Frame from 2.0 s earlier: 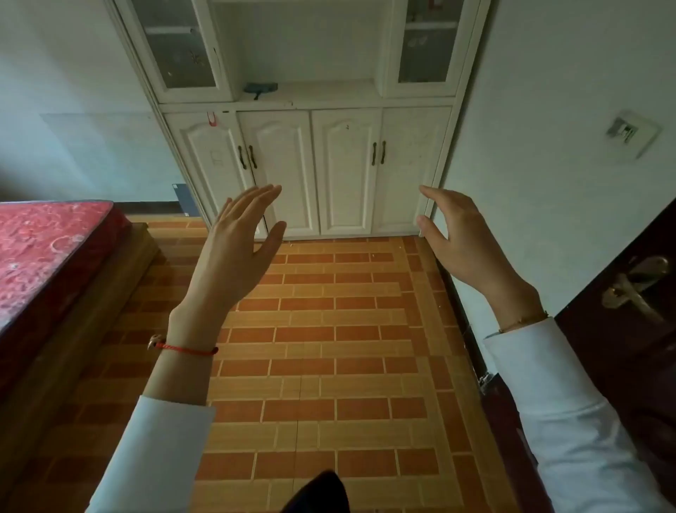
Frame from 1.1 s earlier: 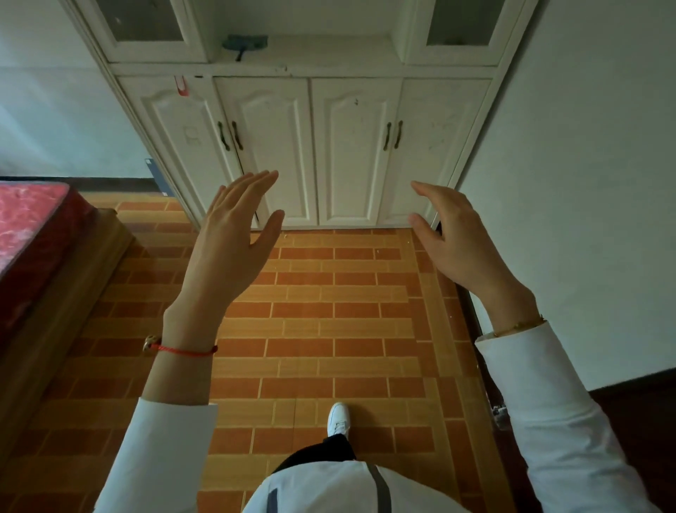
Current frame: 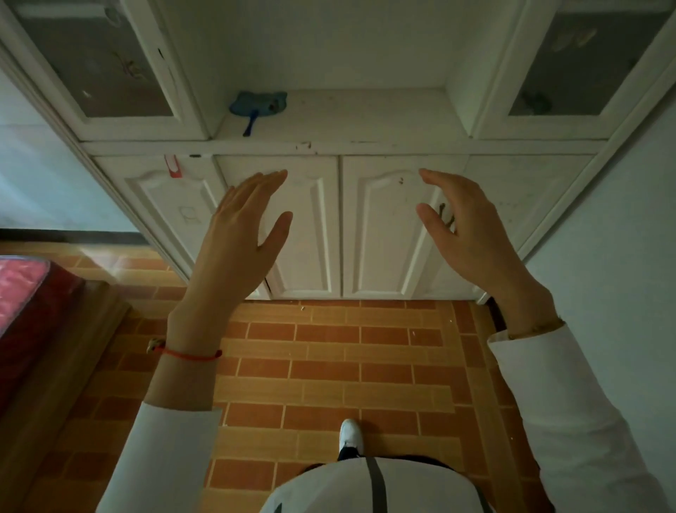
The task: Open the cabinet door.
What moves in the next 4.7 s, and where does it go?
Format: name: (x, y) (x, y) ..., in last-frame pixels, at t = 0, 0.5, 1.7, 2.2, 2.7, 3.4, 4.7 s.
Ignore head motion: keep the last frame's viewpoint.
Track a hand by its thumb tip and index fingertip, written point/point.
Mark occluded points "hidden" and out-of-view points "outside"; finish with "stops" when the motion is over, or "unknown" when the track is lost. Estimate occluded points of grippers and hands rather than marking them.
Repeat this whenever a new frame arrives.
white cabinet door with glass panel: (581, 61) (581, 61) (581, 61) (581, 61) (581, 61) (581, 61) outside
left hand: (288, 213)/(281, 174) (328, 126)/(327, 98) (441, 70)/(443, 49) (472, 40)/(475, 15) outside outside outside
right hand: (423, 204)/(425, 170) (420, 129)/(423, 108) (499, 80)/(505, 66) (530, 42)/(539, 22) outside outside outside

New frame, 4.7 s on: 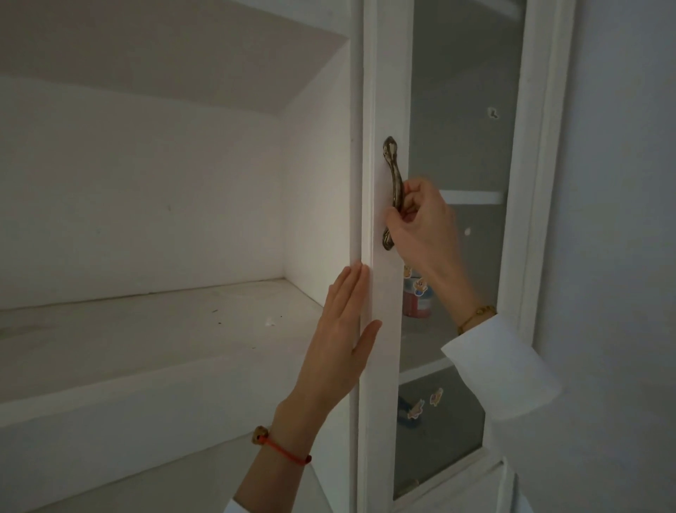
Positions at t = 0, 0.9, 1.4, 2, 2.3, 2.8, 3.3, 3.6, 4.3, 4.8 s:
white cabinet door with glass panel: (456, 206) (466, 227) (527, 212) (609, 226) (641, 223) outside outside outside outside outside
left hand: (378, 316)/(363, 266) (394, 328)/(385, 275) (530, 368)/(498, 293) outside/(649, 307) outside outside outside outside outside outside
right hand: (390, 207)/(396, 192) (421, 202)/(431, 193) (520, 219)/(558, 186) outside outside outside outside outside outside outside

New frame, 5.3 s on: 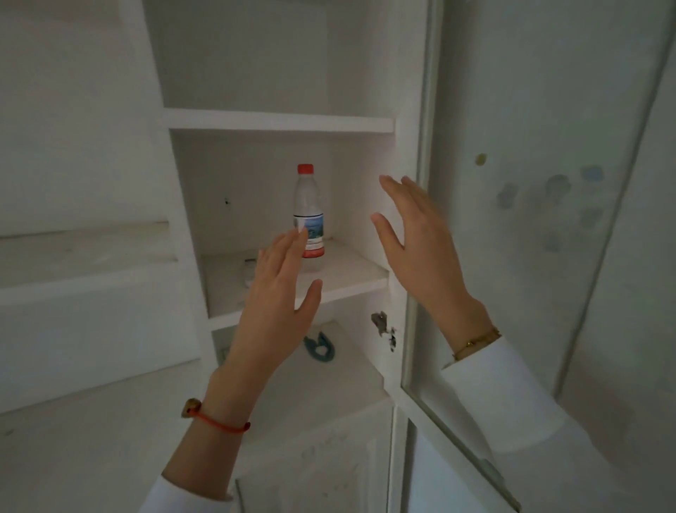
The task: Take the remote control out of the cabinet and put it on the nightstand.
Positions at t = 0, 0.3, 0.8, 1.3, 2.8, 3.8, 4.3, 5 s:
white remote with display screen: (250, 271) (251, 270) (251, 268) (251, 266) (252, 316) outside outside hidden
white remote with colored buttons: (274, 269) (274, 269) (274, 269) (269, 263) (279, 306) outside outside hidden
left hand: (317, 281)/(303, 230) (284, 270)/(268, 230) (262, 261)/(248, 237) (256, 267)/(238, 275) (261, 330)/(242, 326) outside outside unknown
right hand: (378, 212)/(387, 177) (330, 227)/(338, 199) (282, 248)/(283, 236) (266, 261)/(279, 265) (283, 319)/(284, 321) outside outside unknown

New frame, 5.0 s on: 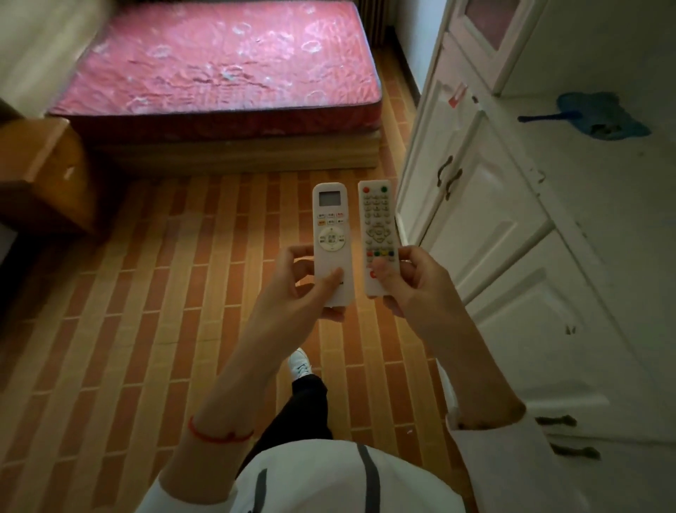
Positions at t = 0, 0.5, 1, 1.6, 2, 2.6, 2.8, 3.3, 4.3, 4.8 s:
white remote with display screen: (332, 243) (191, 123) (117, 65) outside outside outside outside outside outside outside
white remote with colored buttons: (378, 237) (215, 100) (141, 45) outside outside outside outside outside outside outside
left hand: (341, 269)/(328, 249) (197, 133)/(186, 125) (125, 69)/(108, 66) outside/(54, 0) outside outside outside outside outside outside
right hand: (375, 257)/(376, 256) (222, 125)/(228, 127) (150, 66)/(155, 71) outside outside outside outside outside outside outside

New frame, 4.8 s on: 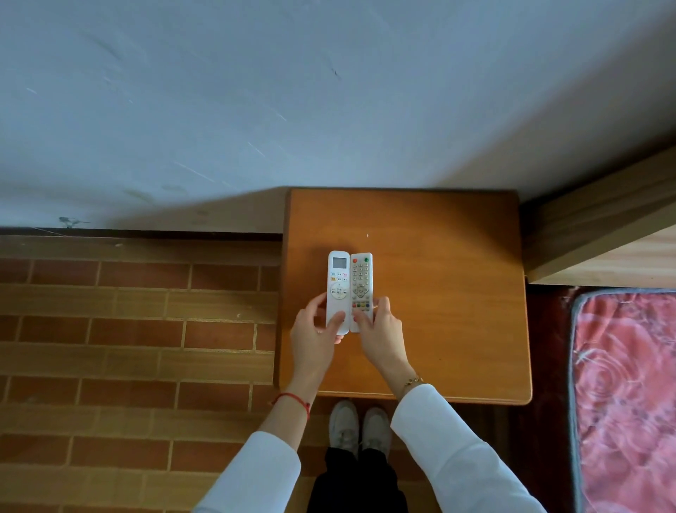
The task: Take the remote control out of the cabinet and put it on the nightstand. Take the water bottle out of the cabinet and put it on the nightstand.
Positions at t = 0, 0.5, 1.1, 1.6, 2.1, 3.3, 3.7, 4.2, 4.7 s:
left hand: (343, 312)/(325, 294) (343, 312)/(322, 289) (335, 318)/(318, 280) (240, 425)/(218, 318) unknown
right hand: (358, 309)/(368, 307) (359, 315)/(373, 309) (391, 299)/(399, 289) (523, 402)/(535, 283) unknown

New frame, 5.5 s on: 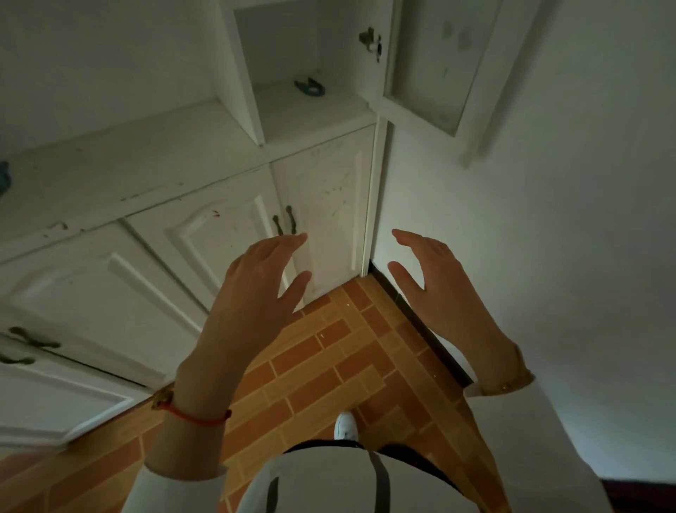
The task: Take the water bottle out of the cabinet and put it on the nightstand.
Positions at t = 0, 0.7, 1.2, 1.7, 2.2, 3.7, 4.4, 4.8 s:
clear water bottle with red cap: hidden hidden outside outside outside outside (248, 27) (245, 78)
left hand: (306, 273)/(301, 234) (318, 139)/(306, 116) (316, 89)/(304, 68) outside outside outside (269, 102)/(247, 98) (273, 145)/(250, 143)
right hand: (391, 262)/(393, 233) (364, 134)/(361, 116) (353, 82)/(347, 65) outside outside outside outside (243, 56)/(227, 42)

